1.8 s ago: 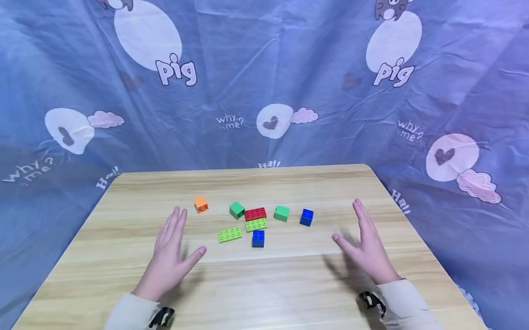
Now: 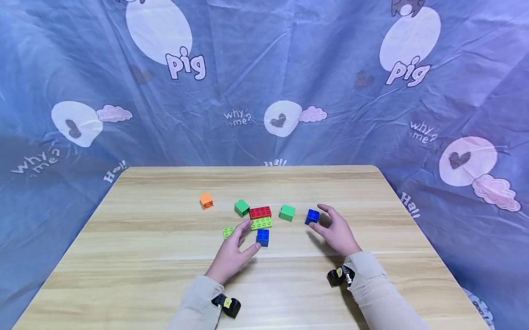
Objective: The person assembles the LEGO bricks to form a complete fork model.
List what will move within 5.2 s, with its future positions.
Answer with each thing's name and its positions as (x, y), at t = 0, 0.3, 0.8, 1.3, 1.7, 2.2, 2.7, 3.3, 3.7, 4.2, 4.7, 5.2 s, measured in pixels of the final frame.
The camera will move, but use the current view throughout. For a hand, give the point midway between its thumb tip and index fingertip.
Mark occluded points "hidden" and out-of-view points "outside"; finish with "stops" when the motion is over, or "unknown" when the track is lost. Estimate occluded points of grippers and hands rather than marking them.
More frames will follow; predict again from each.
blue square LEGO brick: (263, 237) (263, 237) (262, 237) (262, 238) (263, 238) (262, 239) (264, 242) (264, 242) (265, 242) (266, 241) (270, 241) (281, 233)
blue square LEGO brick: (312, 217) (312, 217) (312, 217) (304, 218) (289, 223) (272, 230) (265, 232) (264, 233) (265, 233) (267, 232) (273, 228) (286, 219)
left hand: (260, 233) (264, 234) (267, 236) stops
right hand: (321, 215) (320, 216) (318, 217) (309, 219) (294, 224) (275, 231) (268, 235) (267, 239) (268, 239) (269, 239) (275, 235) (290, 226)

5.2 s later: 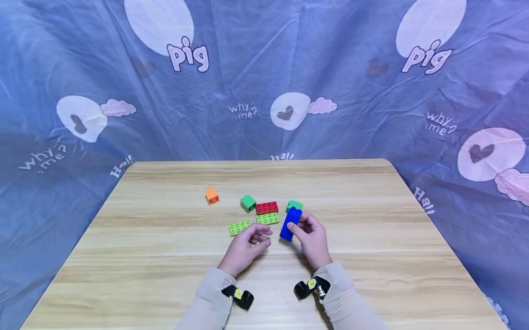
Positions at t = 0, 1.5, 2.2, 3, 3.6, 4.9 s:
blue square LEGO brick: (288, 231) (333, 211) (350, 208) stops
blue square LEGO brick: (293, 216) (341, 202) (357, 200) stops
left hand: (275, 237) (239, 226) (243, 229) (244, 230) (244, 230) (250, 222)
right hand: (298, 223) (347, 205) (361, 203) (361, 220) (311, 227) (282, 219)

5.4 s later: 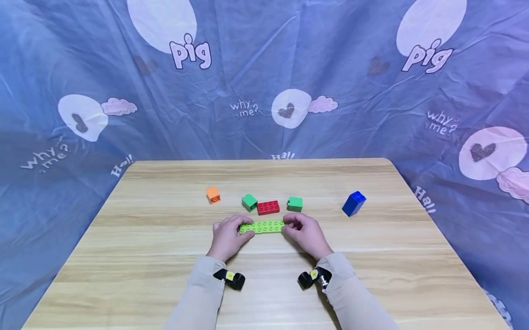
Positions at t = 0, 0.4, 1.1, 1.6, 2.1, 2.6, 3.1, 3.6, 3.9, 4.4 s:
lime green flat LEGO plate: (250, 228) (255, 237) stops
lime green flat LEGO plate: (273, 226) (278, 235) (282, 238) (282, 238) (282, 238) (282, 238) (277, 240) stops
green square LEGO brick: (295, 204) (295, 204) (295, 204) (295, 204) (301, 204) (291, 230) (287, 234) stops
left hand: (259, 229) (264, 239) (266, 241) (267, 241) (267, 241) (267, 240) (267, 240) (268, 241) (268, 240) (221, 201)
right hand: (288, 226) (294, 235) (299, 230) (308, 204) (306, 208) (292, 237) (290, 245) stops

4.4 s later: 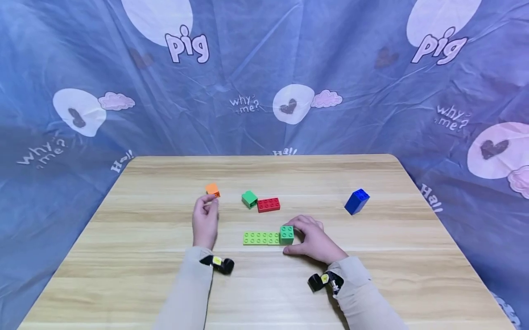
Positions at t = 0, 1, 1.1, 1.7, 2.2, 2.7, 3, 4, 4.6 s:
green square LEGO brick: (250, 199) (250, 199) (250, 199) (250, 199) (250, 199) (250, 199) (250, 199) (249, 197) (261, 192)
orange square LEGO brick: (212, 190) (243, 227) (248, 229) (268, 234) stops
left hand: (219, 199) (247, 228) (255, 232) (275, 238) (274, 241) (275, 241) (268, 231) (249, 192) (255, 200)

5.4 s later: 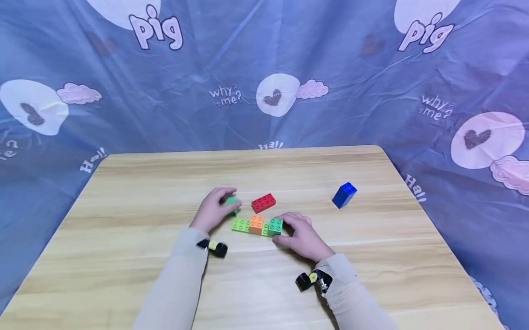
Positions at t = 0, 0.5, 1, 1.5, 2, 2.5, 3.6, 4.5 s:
lime green flat LEGO plate: (244, 225) (244, 227) (244, 225) (245, 224) (245, 229) (244, 232) (244, 236) (226, 221)
lime green flat LEGO plate: (265, 230) (266, 230) (266, 230) (266, 229) (264, 230) (265, 232) (266, 233) (248, 216)
green square LEGO brick: (275, 226) (275, 227) (276, 226) (276, 226) (274, 225) (274, 227) (275, 228) (255, 205)
green square LEGO brick: (232, 204) (217, 230) (222, 215) (233, 211) (239, 223) (235, 226) (235, 234) (215, 217)
orange square LEGO brick: (256, 225) (257, 225) (257, 223) (256, 223) (254, 225) (255, 227) (255, 230) (235, 212)
red flat LEGO plate: (264, 203) (264, 203) (264, 203) (264, 203) (264, 203) (264, 203) (264, 203) (250, 237)
left hand: (244, 198) (225, 224) (221, 203) (240, 212) (244, 224) (240, 230) (228, 228) (229, 222)
right hand: (277, 232) (278, 233) (278, 232) (278, 231) (276, 232) (276, 231) (289, 221) (264, 233)

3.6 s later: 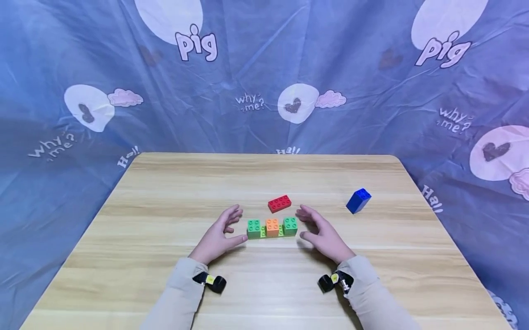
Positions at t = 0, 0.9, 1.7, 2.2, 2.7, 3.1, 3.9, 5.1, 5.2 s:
lime green flat LEGO plate: (261, 232) (246, 217) (260, 230) (266, 226) stops
lime green flat LEGO plate: (282, 231) (266, 214) (288, 230) (285, 227) (284, 225) (283, 225) (282, 223) stops
green square LEGO brick: (290, 226) (273, 204) (299, 225) (294, 224) (293, 220) (293, 220) (287, 217) stops
green square LEGO brick: (254, 229) (236, 213) (251, 224) (257, 220) stops
orange square LEGO brick: (272, 227) (255, 209) (268, 220) (276, 220) (272, 220) (272, 220) (273, 219) (274, 211) (276, 210)
red flat LEGO plate: (279, 204) (269, 231) stops
left hand: (247, 223) (248, 218) (260, 229) (267, 225) (264, 226) stops
right hand: (304, 221) (280, 230) (294, 231) (290, 230) (290, 228) (290, 229) (276, 221) (280, 213) (282, 212)

